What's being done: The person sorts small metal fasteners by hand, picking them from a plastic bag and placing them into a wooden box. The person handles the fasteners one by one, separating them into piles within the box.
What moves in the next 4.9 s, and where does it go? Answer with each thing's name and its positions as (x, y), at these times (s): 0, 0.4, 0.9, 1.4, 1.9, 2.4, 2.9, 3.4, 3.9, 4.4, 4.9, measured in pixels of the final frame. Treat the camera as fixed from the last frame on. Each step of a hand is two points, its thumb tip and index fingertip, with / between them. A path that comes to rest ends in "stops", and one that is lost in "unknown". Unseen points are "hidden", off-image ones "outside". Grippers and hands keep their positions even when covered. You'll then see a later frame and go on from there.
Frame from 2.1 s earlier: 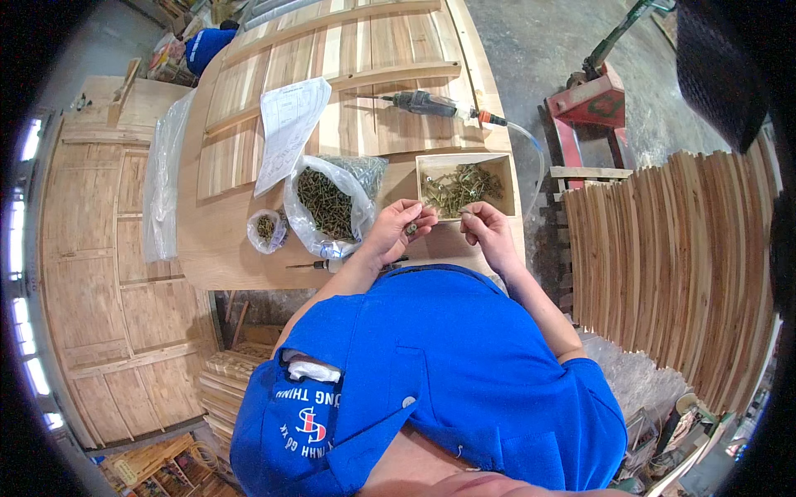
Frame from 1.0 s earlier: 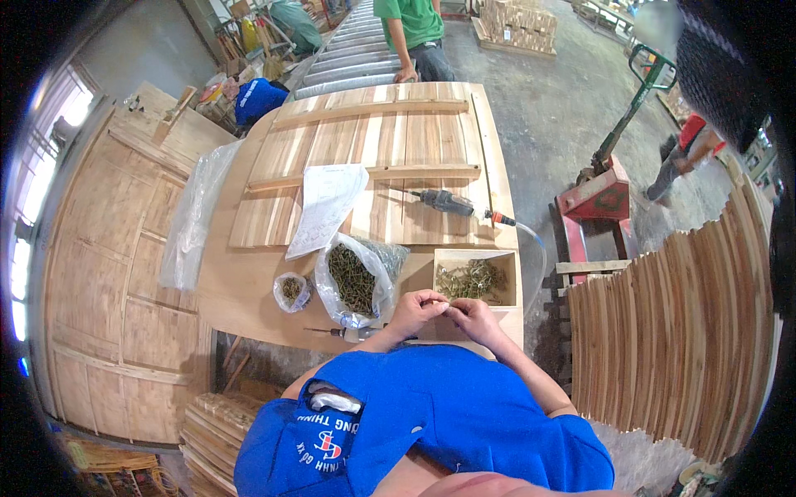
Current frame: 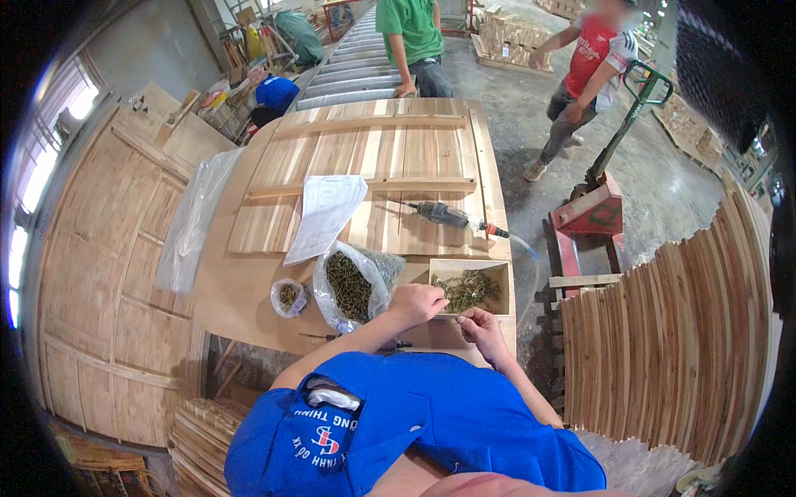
brass screw: hidden (454, 318) (449, 316) (452, 315) (449, 316) (450, 316) (450, 317) (447, 297) hidden hidden hidden
left hand: (445, 304)/(437, 301) (427, 297)/(433, 296) (432, 309)/(436, 309) (440, 316)/(441, 317) (438, 315)/(439, 316) (442, 315)/(442, 315) (447, 318)/(444, 319) (449, 301)/(441, 301) (441, 299)/(447, 301) (346, 299)/(336, 297) (344, 308)/(339, 306)
right hand: (460, 320)/(460, 322) (465, 316)/(461, 315) (458, 315)/(458, 313) (461, 318)/(462, 315) (456, 323)/(459, 322) (453, 324)/(456, 324) (452, 324)/(453, 321) (468, 318)/(467, 310) (460, 319)/(461, 313) (452, 322)/(453, 317) (451, 334)/(451, 327)

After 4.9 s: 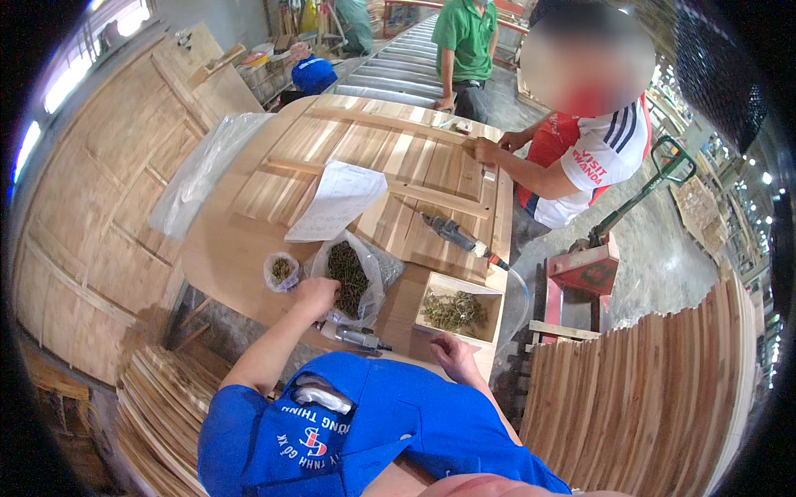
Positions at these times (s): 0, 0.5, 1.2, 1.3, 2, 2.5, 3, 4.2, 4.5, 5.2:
brass screw: hidden hidden hidden hidden (422, 319) (448, 316) (431, 326) (427, 326) (432, 326) (439, 315)
left hand: (337, 295)/(332, 292) (343, 296)/(338, 294) (394, 302)/(395, 300) (413, 309)/(415, 308) (417, 317)/(414, 315) (399, 309)/(408, 305) (410, 308)/(415, 309) (421, 324)/(420, 322) (427, 326)/(424, 324) (439, 315)/(433, 312)
right hand: (435, 347)/(436, 341) (433, 343)/(433, 338) (431, 289)/(406, 291) (424, 291)/(397, 296) (425, 314)/(421, 324) (452, 318)/(447, 322) (442, 326)/(439, 324) (432, 331)/(429, 331) (436, 328)/(433, 331) (447, 334)/(443, 326)

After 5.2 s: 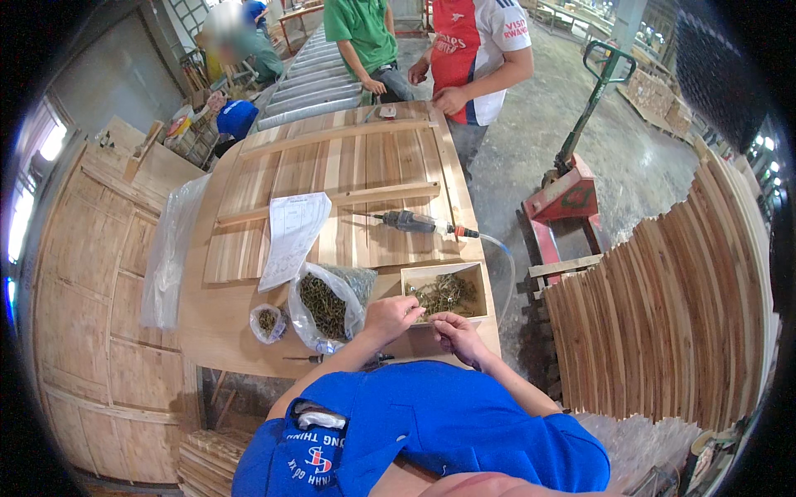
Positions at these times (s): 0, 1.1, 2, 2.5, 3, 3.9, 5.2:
brass screw: hidden (428, 323) (426, 322) (425, 301) hidden hidden hidden
handful of small metal washers: hidden (403, 332) hidden hidden hidden hidden (409, 314)
left hand: (421, 310)/(416, 308) (413, 317)/(418, 315) (420, 317)/(421, 315) (423, 305)/(418, 303) (428, 303)/(418, 302) (453, 337)/(449, 329) (413, 303)/(419, 297)
right hand: (438, 324)/(431, 318) (440, 321)/(438, 320) (438, 324)/(436, 322) (446, 316)/(440, 317) (464, 331)/(459, 329) (471, 304)/(440, 309) (457, 317)/(456, 312)

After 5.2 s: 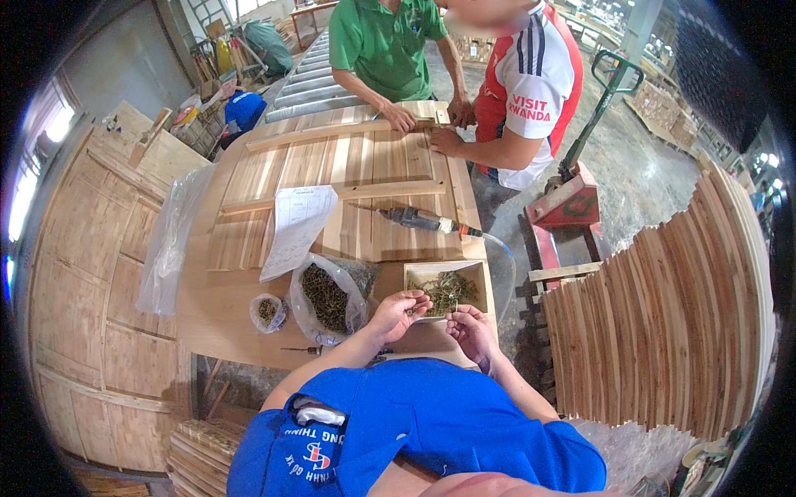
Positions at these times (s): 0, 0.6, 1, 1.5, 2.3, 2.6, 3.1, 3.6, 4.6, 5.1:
handful of small metal washers: (410, 309) (414, 310) hidden hidden hidden hidden hidden (400, 293) (305, 344) (288, 336)
left hand: (415, 298)/(421, 293) (422, 294)/(426, 294) (433, 306)/(436, 306) (435, 311)/(436, 310) (438, 311)/(431, 309) (439, 313)/(435, 308) (432, 300)/(425, 297) (403, 285)/(412, 281) (300, 335)/(302, 329) (288, 326)/(293, 320)
right hand: (458, 313)/(457, 309) (457, 311)/(456, 310) (448, 317)/(447, 316) (445, 321)/(445, 320) (439, 316)/(440, 308) (441, 318)/(442, 311) (449, 320)/(450, 308) (442, 327)/(441, 319) (334, 322)/(326, 312) (336, 322)/(331, 314)

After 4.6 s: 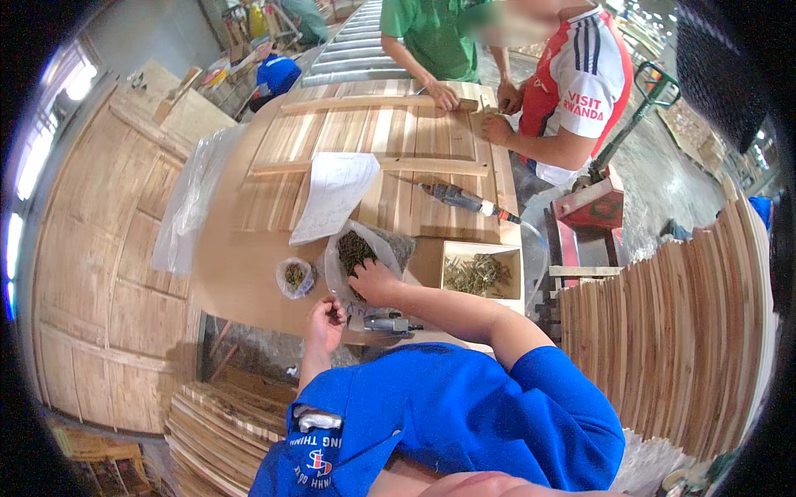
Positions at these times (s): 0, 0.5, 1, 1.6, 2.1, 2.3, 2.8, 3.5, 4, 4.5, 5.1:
handful of brass screws: hidden hidden hidden (368, 277) (368, 274) (363, 274) (361, 278) (365, 272) (374, 294) (439, 312) (457, 307)
handful of small metal washers: (333, 314) (317, 305) (315, 295) (319, 278) (325, 277) (324, 278) (329, 281) (322, 300) (341, 311) (404, 318) hidden
left hand: (330, 304)/(333, 298) (318, 294)/(324, 289) (319, 286)/(326, 283) (325, 271)/(331, 270) (331, 268)/(338, 267) (329, 270)/(335, 267) (333, 267)/(341, 266) (333, 283)/(336, 284) (347, 295)/(351, 293) (415, 304)/(415, 309) (434, 298)/(435, 299)
right hand: (365, 294)/(358, 283) (367, 294)/(362, 285) (373, 292)/(367, 281) (366, 283)/(367, 276) (370, 277)/(370, 266) (367, 265)/(364, 262) (372, 268)/(367, 266) (372, 263)/(361, 261) (379, 281)/(374, 279) (441, 305)/(437, 301) (457, 304)/(455, 303)

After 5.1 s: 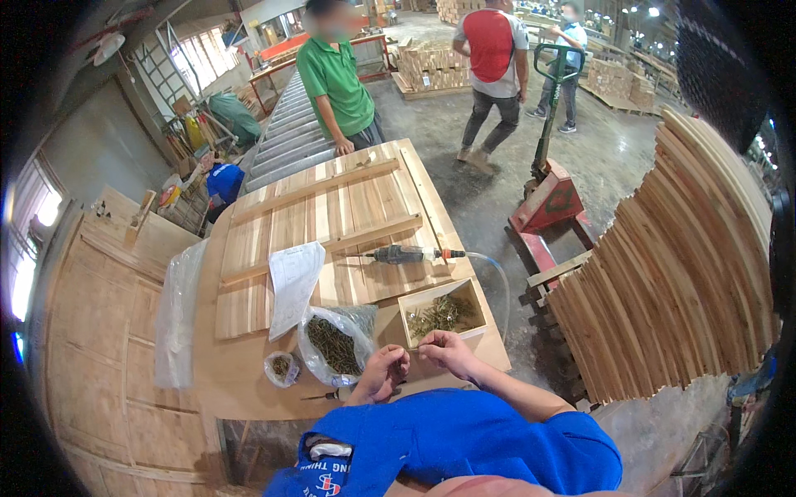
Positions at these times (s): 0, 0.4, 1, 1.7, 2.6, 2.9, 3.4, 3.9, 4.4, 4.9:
handful of brass screws: (423, 352) (416, 342) (411, 335) (426, 334) (448, 340) (466, 338) (441, 336) (431, 334) (430, 337) (426, 342)
handful of small metal washers: hidden hidden hidden hidden hidden (400, 314) (393, 337) (405, 347) hidden hidden
left hand: (400, 351)/(402, 351) (397, 339)/(400, 340) (397, 329)/(397, 329) (413, 332)/(411, 326) (417, 308)/(404, 311) (402, 302)/(407, 299) (394, 322)/(397, 315) (406, 327)/(414, 325) (412, 328)/(415, 327) (413, 330)/(411, 333)
right hand: (421, 349)/(420, 349) (417, 339)/(415, 339) (413, 332)/(411, 333) (426, 324)/(426, 328) (451, 339)/(441, 337) (464, 333)/(463, 332) (443, 327)/(438, 327) (426, 329)/(428, 329) (426, 330)/(428, 333) (423, 333)/(423, 338)

